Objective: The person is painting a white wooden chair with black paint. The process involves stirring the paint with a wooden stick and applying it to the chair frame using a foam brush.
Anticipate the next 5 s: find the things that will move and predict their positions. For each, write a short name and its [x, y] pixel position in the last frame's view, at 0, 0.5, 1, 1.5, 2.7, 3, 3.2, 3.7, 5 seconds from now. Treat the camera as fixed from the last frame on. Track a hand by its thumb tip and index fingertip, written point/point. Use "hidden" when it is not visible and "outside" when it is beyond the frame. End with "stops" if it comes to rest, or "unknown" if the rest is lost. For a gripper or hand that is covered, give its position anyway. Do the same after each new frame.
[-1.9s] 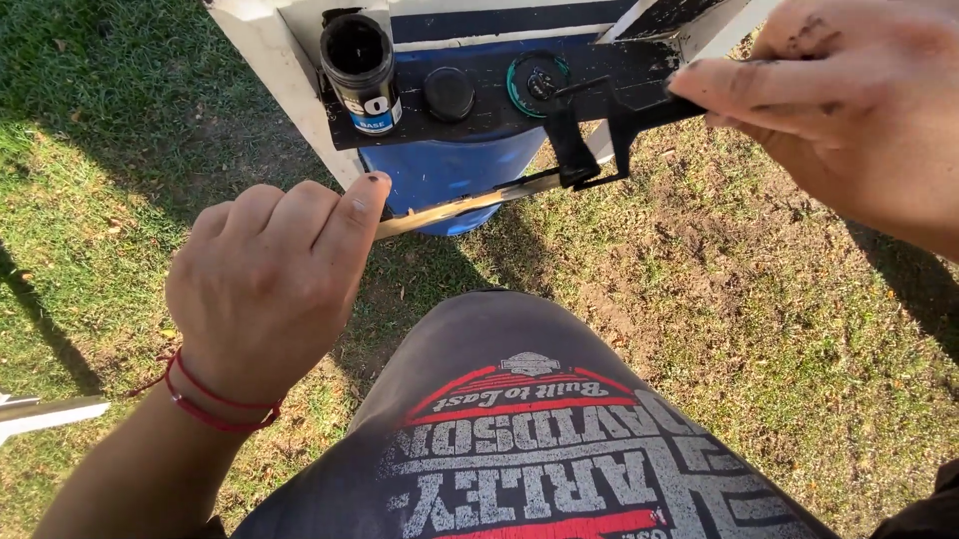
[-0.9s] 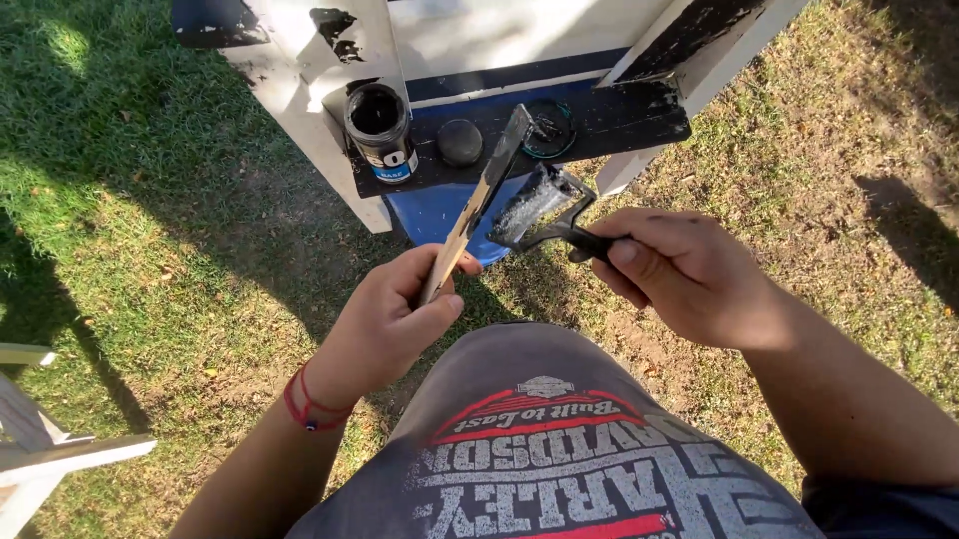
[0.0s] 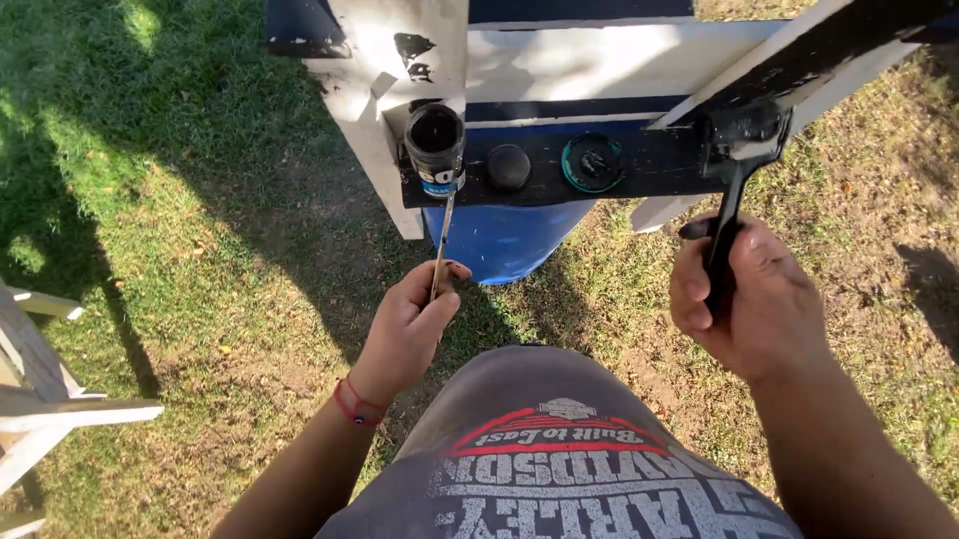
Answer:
flat wooden stir stick: [444, 247] [545, 261] [544, 186] [429, 129] [276, 122] [349, 116] [362, 64] [275, 5] [367, 39]
small black foam paint roller: [734, 192] [733, 239] [788, 224] [750, 230] [702, 270] [699, 267] [692, 272] [681, 282] [667, 285]
left hand: [452, 292]/[474, 287] [544, 311]/[584, 302] [574, 223]/[540, 224] [403, 144]/[373, 161] [293, 165]/[243, 158] [336, 150]/[319, 119] [328, 89]/[282, 81] [237, 18]/[185, 4] [330, 33]/[286, 57]
right hand: [747, 237]/[698, 250] [736, 266]/[697, 268] [794, 241]/[762, 254] [756, 242]/[724, 244] [702, 284]/[674, 282] [701, 281]/[673, 281] [692, 287]/[666, 286] [680, 298]/[659, 295] [671, 300]/[652, 311]

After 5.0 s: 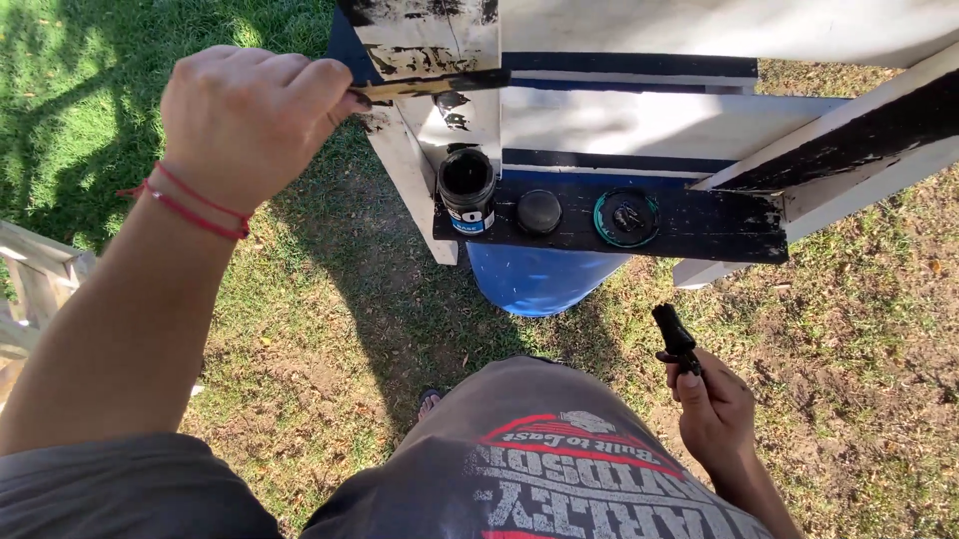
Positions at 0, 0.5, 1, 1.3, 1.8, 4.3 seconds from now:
flat wooden stir stick: [397, 88] [378, 60] [340, 173] [373, 185] [382, 207] hidden
small black foam paint roller: [683, 353] [680, 351] [680, 351] [686, 353] [688, 356] [689, 329]
left hand: [364, 81]/[320, 100] [350, 52]/[295, 89] [344, 209]/[283, 181] [358, 228]/[376, 268] [370, 246]/[396, 299] [244, 106]/[211, 81]
right hand: [685, 370]/[664, 378] [682, 366]/[664, 378] [685, 371]/[665, 385] [687, 369]/[667, 380] [689, 373]/[666, 375] [675, 345]/[662, 336]

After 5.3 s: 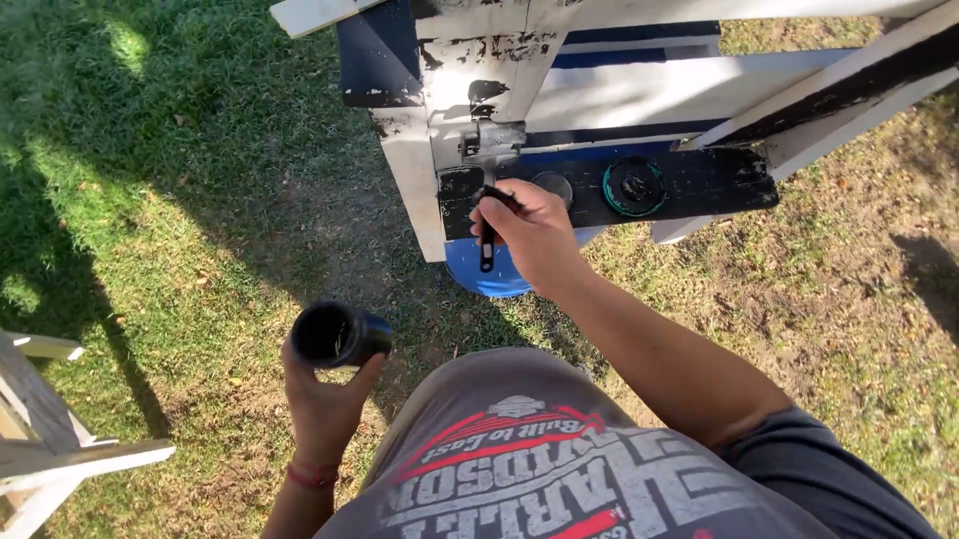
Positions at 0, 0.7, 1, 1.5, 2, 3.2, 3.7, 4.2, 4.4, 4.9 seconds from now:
small black foam paint roller: [489, 180] [491, 141] [513, 134] [530, 124] [536, 115] [527, 141] [513, 147] [549, 135] [520, 157] [546, 145]
open jar of black paint: [339, 335] [328, 334] [369, 332] [359, 330] [322, 327] [327, 331] [329, 325] [323, 332] stops
left hand: [379, 360]/[312, 319] [359, 361]/[304, 314] [402, 355]/[336, 315] [388, 352]/[331, 311] [354, 352]/[297, 303] [361, 353]/[306, 301] [363, 346]/[311, 296] [358, 354]/[303, 304] [357, 357]/[302, 307] [357, 359]/[299, 311]
right hand: [483, 203]/[474, 210] [480, 163]/[474, 171] [506, 159]/[502, 174] [522, 149]/[513, 153] [526, 142]/[516, 145] [527, 169]/[518, 185] [514, 168]/[506, 172] [549, 149]/[538, 157] [526, 176]/[519, 164] [556, 161]/[560, 144]

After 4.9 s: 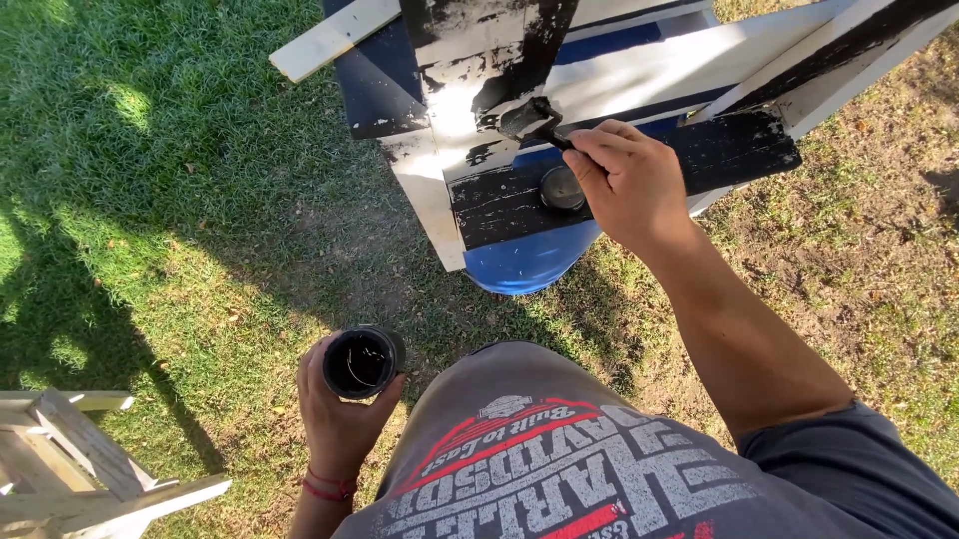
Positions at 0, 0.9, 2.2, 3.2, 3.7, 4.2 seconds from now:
small black foam paint roller: [557, 141] [538, 130] [488, 161] [447, 141] [456, 140] [476, 160]
open jar of black paint: [364, 362] [361, 363] [351, 374] [339, 381] [342, 374] [334, 377]
left hand: [399, 377]/[338, 339] [398, 379]/[338, 339] [387, 392]/[326, 352] [375, 394]/[314, 359] [379, 389]/[318, 350] [374, 391]/[311, 351]
right hand: [570, 155]/[571, 138] [546, 146]/[536, 142] [485, 180]/[483, 192] [445, 160]/[441, 173] [454, 163]/[444, 182] [477, 177]/[462, 180]

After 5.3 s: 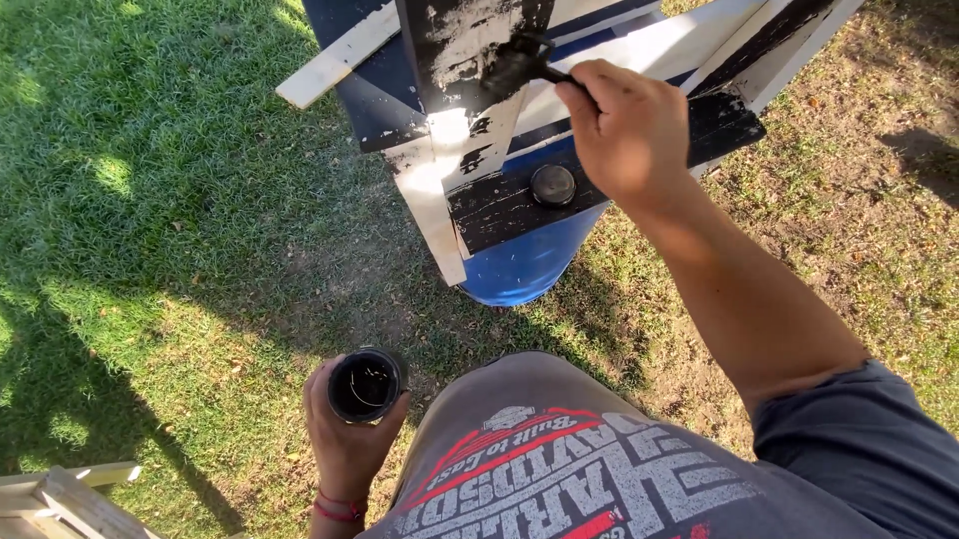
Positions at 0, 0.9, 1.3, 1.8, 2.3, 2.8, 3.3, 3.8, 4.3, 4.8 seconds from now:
small black foam paint roller: [551, 75] [550, 60] [546, 82] [537, 67] [534, 64] [502, 87] [551, 78] [515, 95] [570, 55] [557, 26]
open jar of black paint: [366, 385] [373, 385] [374, 384] [377, 378] [378, 376] [380, 374] [380, 367] [376, 373] [364, 374] [383, 362]
left hand: [405, 396]/[338, 361] [413, 402]/[351, 362] [411, 400]/[353, 358] [416, 398]/[355, 353] [414, 394]/[357, 350] [416, 393]/[358, 348] [418, 387]/[359, 340] [414, 392]/[352, 349] [405, 392]/[338, 353] [421, 382]/[360, 338]
right hand: [562, 86]/[570, 84] [569, 63]/[586, 77] [567, 91]/[578, 100] [553, 73]/[561, 71] [550, 70]/[561, 68] [514, 95]/[516, 99] [552, 92]/[553, 138] [514, 118]/[510, 143] [586, 80]/[577, 77] [569, 30]/[586, 31]

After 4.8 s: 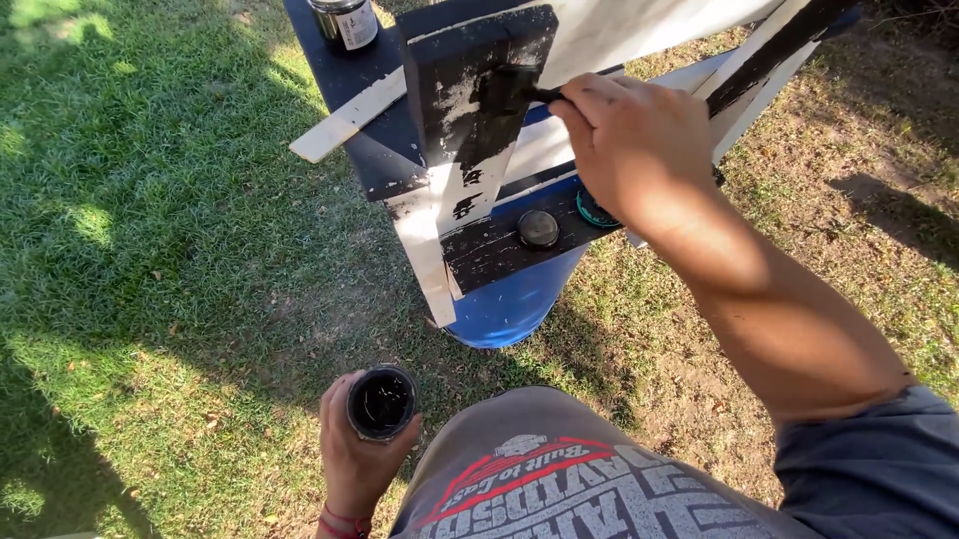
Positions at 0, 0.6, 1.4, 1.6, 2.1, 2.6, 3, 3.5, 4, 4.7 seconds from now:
small black foam paint roller: [542, 94] [531, 109] [543, 121] [494, 141] [495, 149] [512, 154] [521, 151] [505, 156] [492, 158] [488, 176]
open jar of black paint: [382, 401] [375, 407] [376, 403] [372, 406] [371, 411] stops
left hand: [419, 420]/[360, 378] [412, 426]/[354, 382] [413, 420]/[357, 376] [413, 424]/[353, 381] [412, 430]/[349, 387] [408, 432]/[343, 392] [404, 428]/[339, 390] [405, 430]/[339, 393] [405, 431]/[344, 395] [409, 431]/[349, 391]
right hand: [553, 98]/[567, 98] [537, 118]/[554, 101] [557, 128]/[564, 113] [503, 147]/[509, 140] [504, 153]/[508, 145] [528, 157]/[535, 158] [537, 156]/[537, 154] [518, 157]/[520, 162] [502, 162]/[507, 156] [487, 185]/[478, 209]

